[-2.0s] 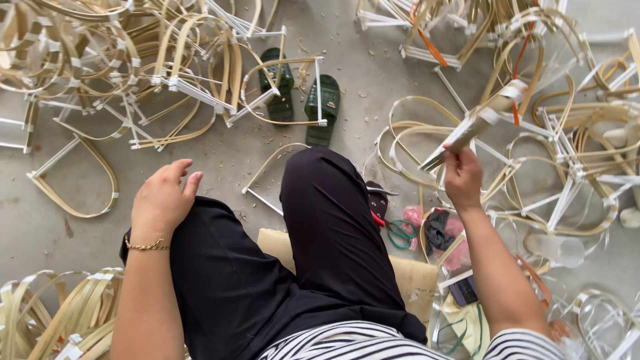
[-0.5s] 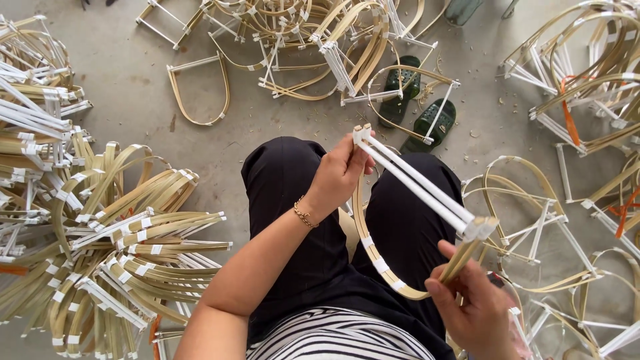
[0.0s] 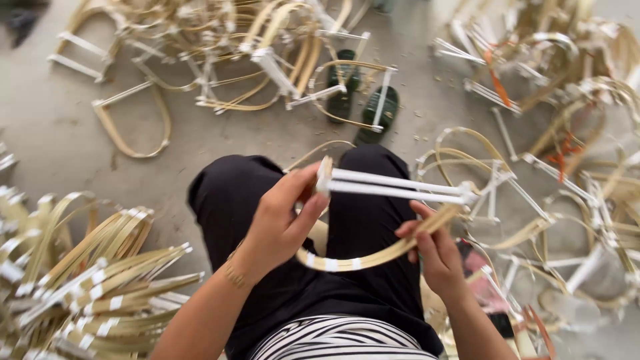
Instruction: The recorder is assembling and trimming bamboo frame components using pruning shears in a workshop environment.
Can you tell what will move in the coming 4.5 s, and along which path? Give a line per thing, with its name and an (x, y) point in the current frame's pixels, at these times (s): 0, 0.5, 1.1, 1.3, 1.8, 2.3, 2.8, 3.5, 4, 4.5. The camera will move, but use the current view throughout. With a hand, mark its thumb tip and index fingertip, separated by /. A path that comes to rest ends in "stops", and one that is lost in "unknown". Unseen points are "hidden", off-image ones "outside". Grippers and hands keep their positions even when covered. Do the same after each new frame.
U-shaped bamboo frame with white crossbars: (385, 215) (335, 253) (331, 260) (330, 260) (356, 235) (270, 250) (289, 297) (282, 306) (286, 283) (287, 298)
red-handled pruning shears: (418, 219) (418, 219) (418, 219) (418, 219) (418, 219) (423, 199) (404, 241) (364, 246) (383, 205) (375, 183)
left hand: (325, 197)/(325, 163) (393, 259)/(393, 256) (410, 283)/(396, 273) (408, 281)/(396, 272) (325, 158)/(352, 130) (344, 193)/(357, 185) (338, 221)/(351, 198) (318, 237)/(332, 221) (284, 186)/(294, 167) (332, 241)/(340, 221)
right hand: (425, 232)/(418, 208) (478, 244)/(451, 229) (421, 275)/(426, 290) (415, 274)/(414, 288) (385, 222)/(400, 196) (403, 218)/(403, 216) (402, 300)/(386, 234) (371, 280)/(363, 221) (374, 249)/(368, 214) (356, 234)/(349, 193)

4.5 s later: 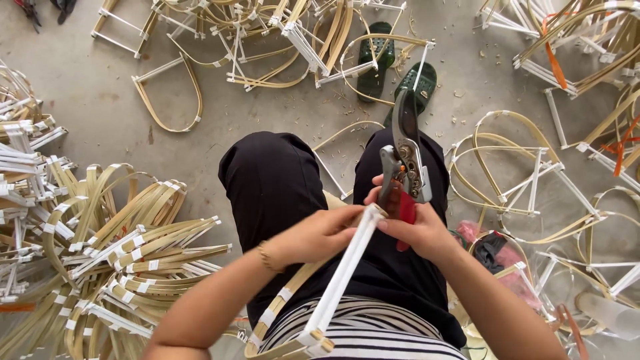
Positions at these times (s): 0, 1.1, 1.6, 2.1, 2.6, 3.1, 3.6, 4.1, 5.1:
U-shaped bamboo frame with white crossbars: (312, 285) (305, 291) (303, 288) (351, 192) (323, 14) stops
U-shaped bamboo frame with white crossbars: (500, 180) (500, 180) (500, 180) (500, 180) (500, 180) (511, 175) (431, 127) (427, 169) (474, 173)
red-handled pruning shears: (405, 175) (395, 244) (393, 241) (486, 158) (436, 215) stops
left hand: (358, 231)/(368, 211) (341, 219)/(355, 197) (342, 220)/(356, 204) (339, 117)/(354, 104) (266, 74)/(264, 74) (326, 111)/(326, 108) (329, 123)/(360, 138) (314, 154)/(341, 170) (368, 236)/(373, 205)
right hand: (384, 225)/(378, 183) (406, 277)/(398, 216) (405, 267)/(395, 211) (460, 187)/(478, 166) (437, 192)/(452, 178) (486, 182)/(487, 167) (426, 233)/(433, 215) (470, 249)/(491, 210) (489, 189)/(495, 155)

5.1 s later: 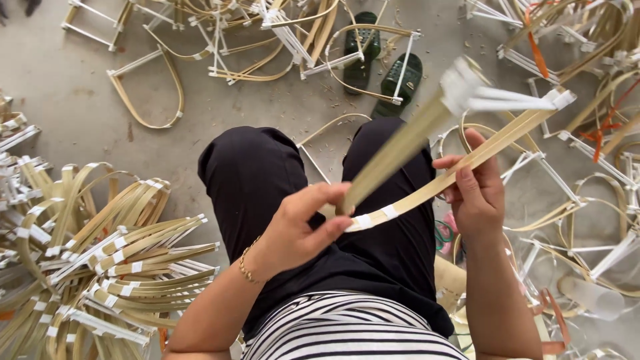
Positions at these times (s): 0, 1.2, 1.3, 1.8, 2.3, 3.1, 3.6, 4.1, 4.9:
U-shaped bamboo frame with white crossbars: (450, 150) (381, 178) (379, 180) (361, 221) (363, 244) (348, 225) (364, 201) (322, 197) (295, 272)
red-handled pruning shears: (420, 204) (420, 204) (420, 204) (420, 204) (420, 204) (420, 204) (420, 204) (411, 191) (403, 225)
left hand: (345, 213)/(349, 182) (309, 128)/(307, 107) (306, 129)/(307, 111) (398, 174)/(421, 148) (428, 190)/(436, 171) (424, 260)/(415, 246) (429, 232)/(426, 196) (346, 131)/(364, 112) (338, 192)/(355, 177)
right hand: (466, 167)/(472, 134) (408, 224)/(419, 189) (406, 229)/(418, 193) (397, 213)/(386, 204) (475, 190)/(453, 194) (438, 252)/(444, 261) (455, 166)/(429, 175) (406, 201)/(418, 195) (405, 262)/(393, 198)

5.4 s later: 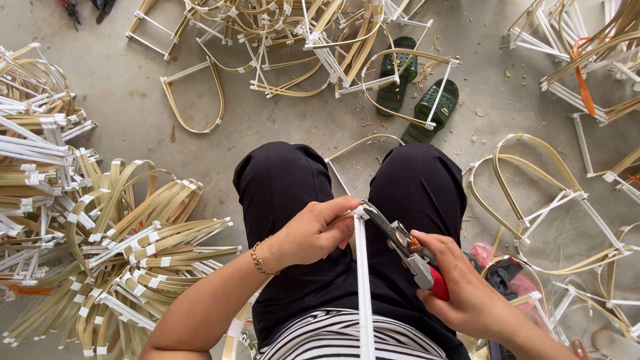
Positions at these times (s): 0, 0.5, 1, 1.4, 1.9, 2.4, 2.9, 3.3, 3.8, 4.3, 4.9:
U-shaped bamboo frame with white crossbars: (312, 295) (310, 291) (309, 48) hidden hidden hidden hidden hidden hidden hidden hidden
U-shaped bamboo frame with white crossbars: (534, 177) (534, 177) (534, 177) (534, 177) (483, 158) (461, 177) (463, 153) (406, 202) (399, 213) (439, 187) (456, 174)
red-handled pruning shears: (415, 260) (409, 252) (466, 195) (453, 226) stops
left hand: (355, 223)/(368, 210) (356, 225)/(368, 213) (229, 11)/(255, 23) (327, 126)/(330, 122) (355, 133)/(363, 134) (349, 151)/(345, 132) (354, 183)/(353, 156) (360, 166)/(348, 126) (339, 157)/(344, 139) (328, 209)/(323, 176) (329, 193)/(329, 169)
right hand: (422, 294)/(413, 233) (418, 279)/(409, 235) (456, 220)/(472, 196) (469, 198)/(494, 188) (485, 212)/(494, 202) (507, 238)/(562, 172) (500, 190)/(483, 172) (447, 214)/(429, 207) (435, 252)/(428, 242) (475, 228)/(467, 219) (473, 214)/(472, 209)

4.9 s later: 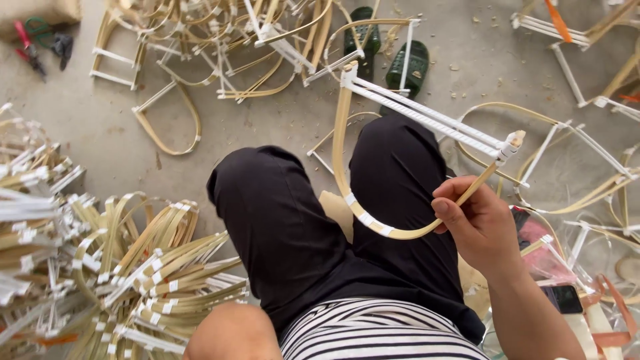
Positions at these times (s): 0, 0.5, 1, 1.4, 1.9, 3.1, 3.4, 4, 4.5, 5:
U-shaped bamboo frame with white crossbars: (418, 160) (293, 113) outside hidden hidden hidden hidden hidden hidden hidden
U-shaped bamboo frame with white crossbars: (503, 140) (503, 140) (500, 158) (406, 141) (391, 189) (391, 214) (384, 224) (319, 275) (328, 293) (315, 331)
red-handled pruning shears: (447, 200) (447, 200) (447, 200) (447, 200) (447, 200) (447, 200) (447, 200) (447, 200) (463, 195) (397, 273)
left hand: (294, 215)/(290, 190) (279, 133)/(278, 120) (316, 169)/(317, 162) (330, 164)/(337, 154) (307, 180)/(316, 166) (301, 229)/(303, 187) (312, 217)/(294, 173) (332, 215)/(341, 207) (350, 219)/(366, 200) (330, 254)/(347, 243)
right hand: (439, 202)/(440, 195) (456, 167)/(442, 153) (464, 180)/(467, 180) (419, 235)/(435, 226) (417, 268)/(415, 235) (441, 220)/(430, 195) (432, 228)/(419, 201) (430, 206)/(451, 176) (461, 247)/(445, 210) (416, 308)/(388, 243)

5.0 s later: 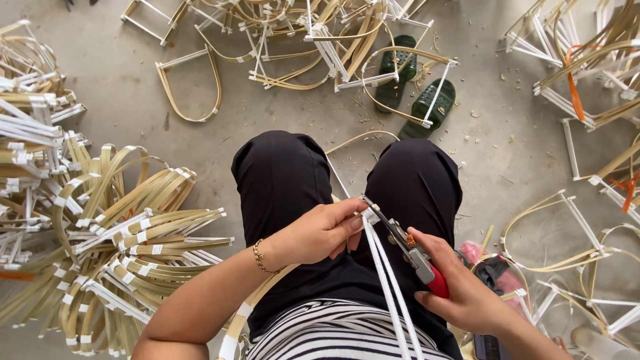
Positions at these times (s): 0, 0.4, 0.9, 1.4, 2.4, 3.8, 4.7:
U-shaped bamboo frame with white crossbars: (325, 290) (319, 294) (320, 293) (332, 253) (300, 297) (314, 258) (308, 322)
red-handled pruning shears: (415, 258) (407, 259) (395, 241) (431, 172) (420, 305) (416, 293) (415, 277)
left hand: (362, 221)/(377, 217) (355, 224)/(371, 222) (346, 216)/(365, 210) (302, 243)/(336, 220) (349, 314)/(371, 289) (314, 180)/(332, 154) (353, 241)/(369, 228)
right hand: (420, 296)/(411, 230) (412, 300)/(400, 233) (396, 265)/(392, 227) (402, 220)/(400, 182) (385, 294)/(389, 311) (427, 325)/(440, 262) (413, 323)/(410, 256)

